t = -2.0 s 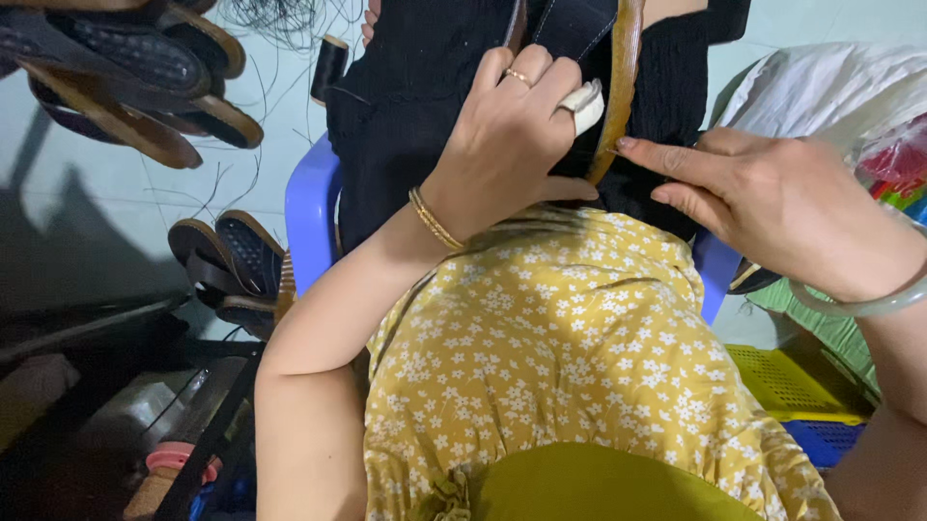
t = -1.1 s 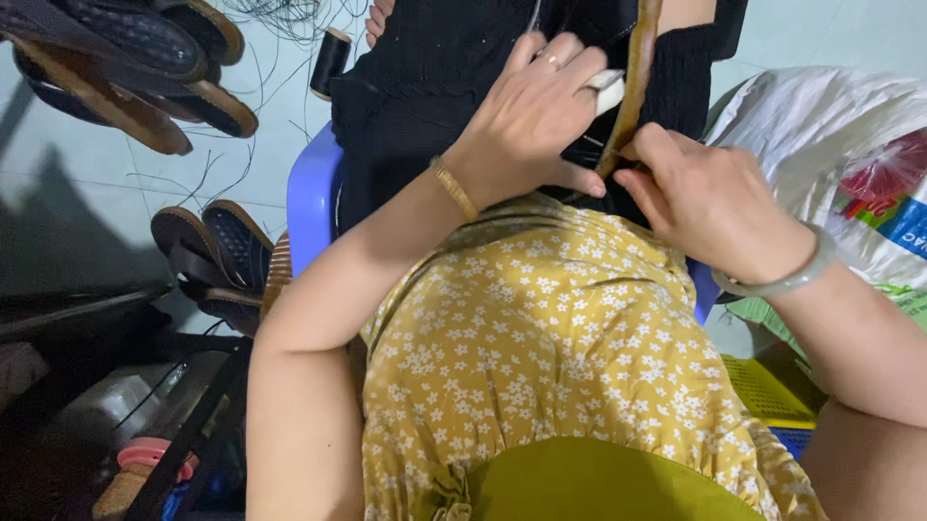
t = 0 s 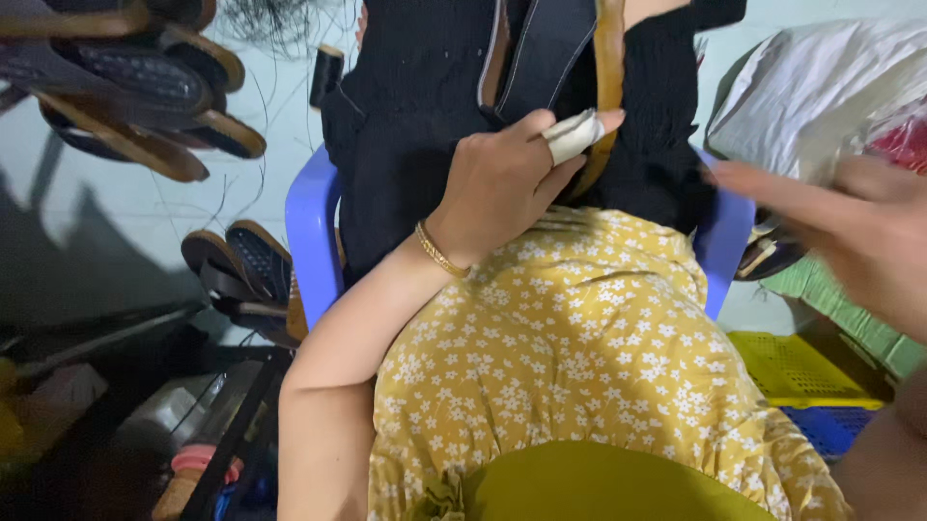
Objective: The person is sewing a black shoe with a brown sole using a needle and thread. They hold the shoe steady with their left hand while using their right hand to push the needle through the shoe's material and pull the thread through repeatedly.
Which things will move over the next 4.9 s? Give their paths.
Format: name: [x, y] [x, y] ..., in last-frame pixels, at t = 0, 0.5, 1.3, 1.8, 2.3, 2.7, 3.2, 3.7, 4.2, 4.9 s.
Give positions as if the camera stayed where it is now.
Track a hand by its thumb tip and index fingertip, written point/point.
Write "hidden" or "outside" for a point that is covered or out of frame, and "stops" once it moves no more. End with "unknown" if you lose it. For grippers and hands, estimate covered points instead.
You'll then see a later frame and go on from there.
black sandal with brown sole: [568, 72] [565, 75] [560, 74] [543, 68] [543, 68] [543, 68] [566, 52] [568, 49] [561, 65] [573, 72]
sewing awl needle with metal handle: [683, 168] [754, 181] [707, 173] [677, 168] [659, 153] [649, 149] [638, 145] [627, 141] [618, 136] [684, 176]
black sewing thread: hidden [523, 124] hidden hidden hidden [496, 129] [457, 121] [413, 112] [364, 101] [683, 161]
left hand: [577, 160]/[597, 123] [406, 66]/[330, 2] [538, 175]/[567, 138] unknown
right hand: [803, 209]/[725, 176] [709, 183]/[719, 208] [842, 109]/[857, 50] [618, 163]/[623, 164] [609, 138]/[625, 176] [728, 135]/[701, 76] [673, 182]/[623, 129] [617, 166]/[638, 151] [624, 160]/[637, 126] [787, 212]/[732, 170]

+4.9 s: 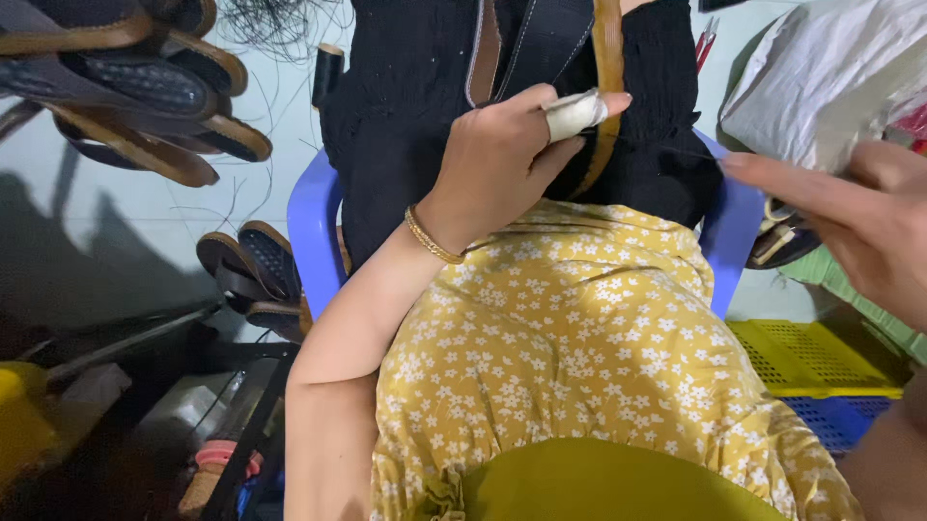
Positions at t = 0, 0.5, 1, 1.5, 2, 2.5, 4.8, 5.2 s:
black sandal with brown sole: [562, 69] [511, 62] [534, 75] [543, 78] [525, 84] stops
sewing awl needle with metal handle: [680, 169] [736, 201] [640, 164] [645, 166] [648, 168] hidden [721, 129] [675, 123]
black sewing thread: [681, 153] [518, 127] [540, 117] [573, 123] [593, 107] [624, 83] hidden [513, 123]
left hand: [572, 141]/[605, 106] [494, 124]/[509, 102] [503, 106]/[514, 79] [522, 103]/[531, 90] [569, 221]/[533, 225] [398, 111]/[385, 105] unknown
right hand: [790, 202]/[731, 162] [731, 200]/[692, 202] [592, 156]/[603, 163] [672, 187]/[683, 210] [611, 171]/[596, 154] unknown

